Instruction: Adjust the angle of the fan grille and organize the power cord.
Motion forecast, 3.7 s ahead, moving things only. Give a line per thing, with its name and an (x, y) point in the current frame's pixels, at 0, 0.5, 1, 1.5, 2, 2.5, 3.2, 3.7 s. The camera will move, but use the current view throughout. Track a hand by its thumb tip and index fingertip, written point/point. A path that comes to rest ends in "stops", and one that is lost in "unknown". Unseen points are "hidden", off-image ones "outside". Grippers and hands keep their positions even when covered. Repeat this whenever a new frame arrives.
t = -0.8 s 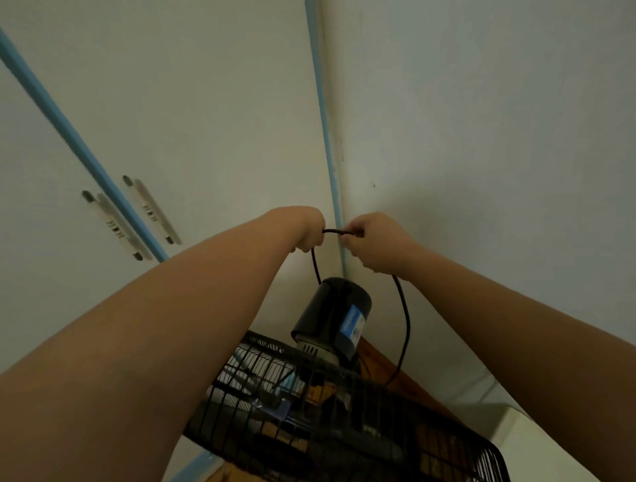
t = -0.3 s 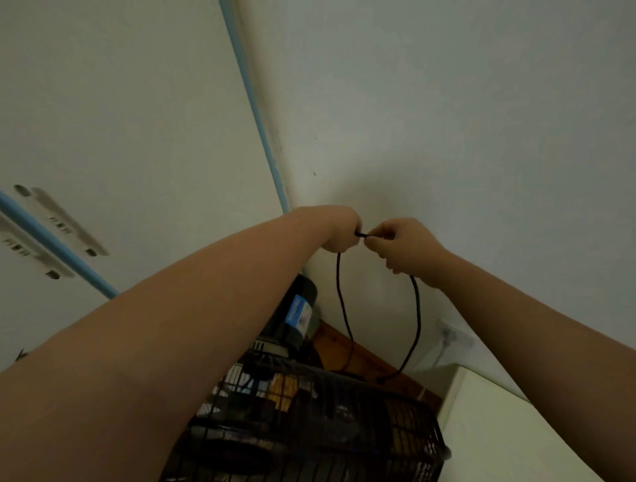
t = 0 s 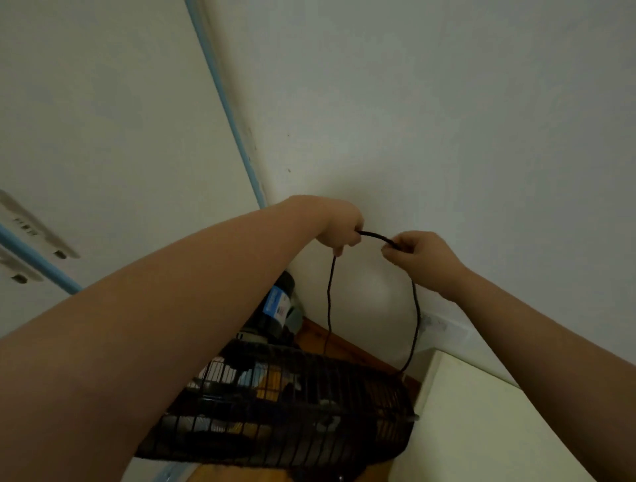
black fan power cord: (376, 236) (437, 247) (576, 302) (625, 331) outside (576, 388) (552, 417) (539, 457)
left hand: (354, 242)/(350, 240) (396, 252)/(390, 257) (547, 296)/(526, 312) (528, 337)/(529, 350) (618, 396)/(619, 417) (588, 411)/(598, 412) (558, 425)/(562, 429) (520, 467)/outside
right hand: (382, 248)/(387, 258) (466, 254)/(464, 268) (590, 313)/(586, 324) outside outside outside/(626, 359) (557, 460)/(553, 453) (533, 465)/(530, 468)

